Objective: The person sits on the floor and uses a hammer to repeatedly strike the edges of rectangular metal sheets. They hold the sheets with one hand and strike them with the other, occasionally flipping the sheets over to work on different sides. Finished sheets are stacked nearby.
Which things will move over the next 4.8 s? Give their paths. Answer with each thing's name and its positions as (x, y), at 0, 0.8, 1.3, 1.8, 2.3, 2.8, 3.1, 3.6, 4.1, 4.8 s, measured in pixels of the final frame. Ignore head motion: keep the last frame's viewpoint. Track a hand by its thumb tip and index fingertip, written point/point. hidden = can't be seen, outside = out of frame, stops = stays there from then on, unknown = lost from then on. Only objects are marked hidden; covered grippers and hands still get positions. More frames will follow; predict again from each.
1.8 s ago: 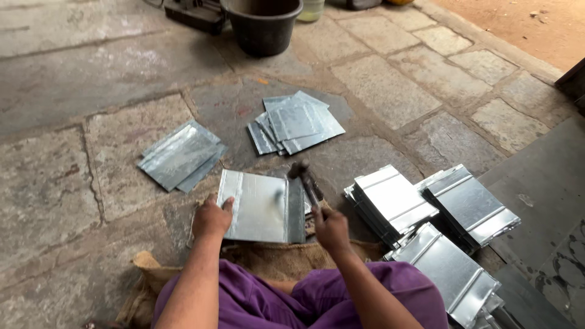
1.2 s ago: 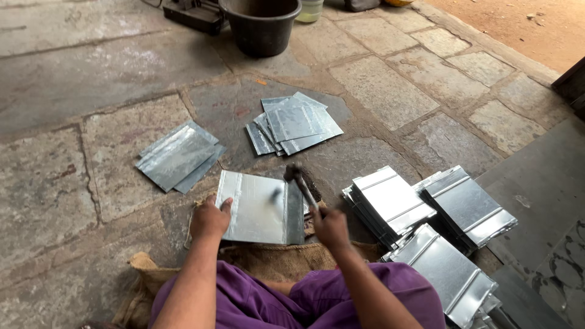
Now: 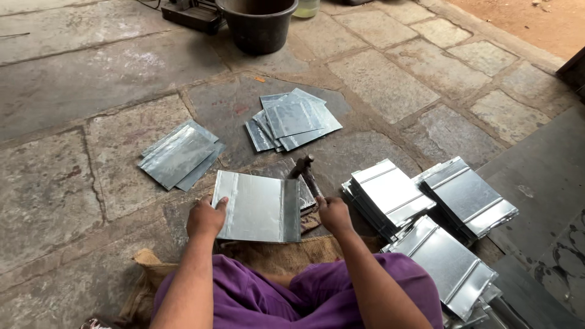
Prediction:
ball-peen hammer: (310, 183) (337, 175) (353, 166) (397, 213) (306, 188) (283, 210) (393, 170) (351, 170) (337, 167) (430, 170)
rectangular galvanized metal sheet: (256, 207) (261, 196) (255, 206) (240, 188) (240, 189) (244, 189) (246, 191) (245, 190) (244, 191) (248, 194)
left hand: (225, 201)/(211, 202) (219, 200)/(229, 194) (232, 203)/(206, 211) (220, 187)/(189, 200) (222, 187)/(191, 199) (226, 188)/(196, 198) (227, 190)/(197, 197) (226, 189)/(199, 194) (226, 190)/(193, 190) (227, 193)/(192, 191)
right hand: (320, 201)/(319, 208) (336, 191)/(331, 201) (344, 188)/(336, 195) (370, 219)/(362, 209) (318, 208)/(311, 217) (313, 218)/(313, 221) (371, 201)/(359, 197) (348, 200)/(340, 194) (338, 209)/(334, 204) (375, 202)/(368, 191)

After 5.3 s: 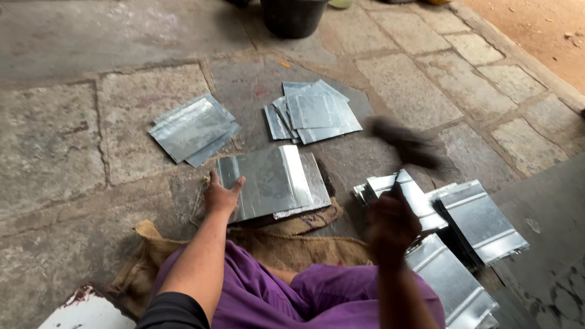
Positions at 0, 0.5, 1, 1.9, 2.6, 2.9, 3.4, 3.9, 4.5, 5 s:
ball-peen hammer: (399, 171) (347, 175) (316, 195) (480, 219) (365, 195) (378, 164) (342, 182) (317, 193) stops
right hand: (400, 215)/(381, 199) (349, 203)/(347, 204) (323, 214)/(324, 205) (406, 216)/(394, 208) (349, 214)/(346, 207) (369, 204)/(365, 203) (346, 202)/(340, 205) (327, 205)/(326, 201) (325, 206)/(323, 205) (321, 212)/(324, 201)

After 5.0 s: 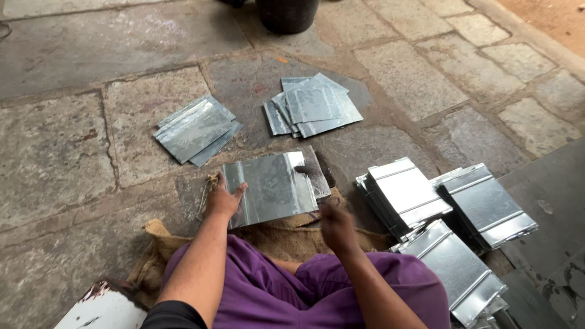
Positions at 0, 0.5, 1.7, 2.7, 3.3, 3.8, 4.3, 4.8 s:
ball-peen hammer: (317, 187) (387, 196) (344, 176) (365, 163) (307, 180) (312, 184) (374, 172) (393, 163)
rectangular galvanized metal sheet: (269, 189) (270, 192) (269, 192) (270, 196) (272, 196) stops
left hand: (247, 184)/(216, 170) (248, 188)/(217, 175) (246, 189)/(216, 174) (246, 191)/(216, 173) (248, 193)/(218, 174) stops
right hand: (319, 206)/(321, 195) (355, 201)/(349, 194) (359, 189)/(365, 189) (343, 186)/(339, 182) (321, 195)/(321, 191) (325, 198)/(325, 191) (356, 188)/(350, 181) (356, 180)/(359, 167)

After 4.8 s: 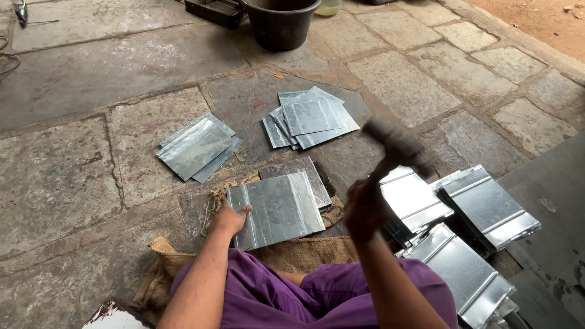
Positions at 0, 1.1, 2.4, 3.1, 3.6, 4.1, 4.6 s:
ball-peen hammer: (385, 168) (308, 177) (340, 150) (306, 192) (328, 191) (312, 208) (354, 166)
rectangular galvanized metal sheet: (274, 210) (275, 208) (268, 207) (267, 203) (260, 194) (258, 191) (264, 201)
left hand: (250, 205)/(219, 194) (250, 204)/(225, 205) (239, 200)/(224, 205) (236, 193)/(224, 201) (230, 188)/(217, 197) (225, 185)/(217, 196) (230, 189)/(221, 197)
right hand: (351, 186)/(352, 174) (315, 194)/(317, 190) (338, 185)/(337, 176) (320, 212)/(318, 208) (332, 216)/(331, 210) (328, 228)/(327, 223) (347, 193)/(347, 182)

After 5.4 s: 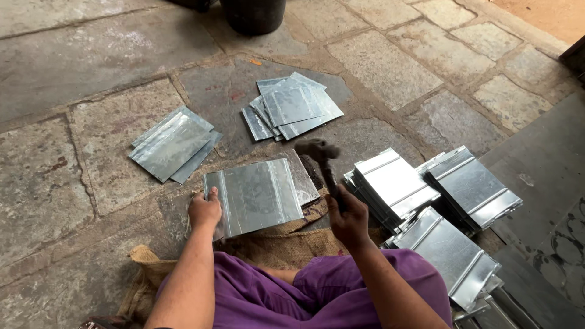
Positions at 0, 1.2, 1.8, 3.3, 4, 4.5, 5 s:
ball-peen hammer: (326, 172) (309, 193) (319, 187) (388, 159) (314, 180) (339, 176) (387, 154)
left hand: (214, 189)/(209, 200) (210, 185)/(207, 197) (210, 186)/(207, 196) (215, 187)/(210, 196) (210, 181)/(212, 195) (210, 206)/(210, 186) (236, 198)/(215, 196)
right hand: (329, 200)/(328, 196) (321, 215)/(324, 203) (325, 216)/(326, 210) (357, 186)/(359, 176) (321, 199)/(324, 199) (339, 195)/(339, 198) (366, 190)/(368, 178)

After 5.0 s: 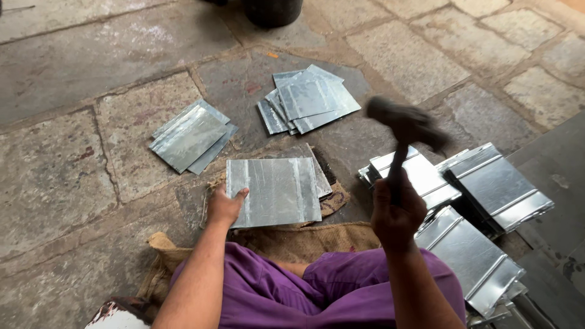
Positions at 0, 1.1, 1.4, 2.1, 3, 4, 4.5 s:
ball-peen hammer: (400, 152) (346, 181) (329, 167) (348, 149) (327, 179) (330, 189) (332, 195)
rectangular galvanized metal sheet: (272, 192) (276, 195) (275, 192) (277, 195) (270, 193) (251, 151) (321, 104)
left hand: (247, 192)/(228, 189) (248, 189)/(226, 187) (247, 187)/(224, 185) (248, 190)/(227, 189) (239, 187)/(219, 187) (202, 150)/(209, 161) (274, 132)/(262, 130)
right hand: (377, 188)/(380, 176) (339, 205)/(342, 193) (339, 197)/(341, 184) (343, 182)/(342, 180) (342, 191)/(342, 186) (330, 210)/(334, 206) (337, 205)/(337, 192)

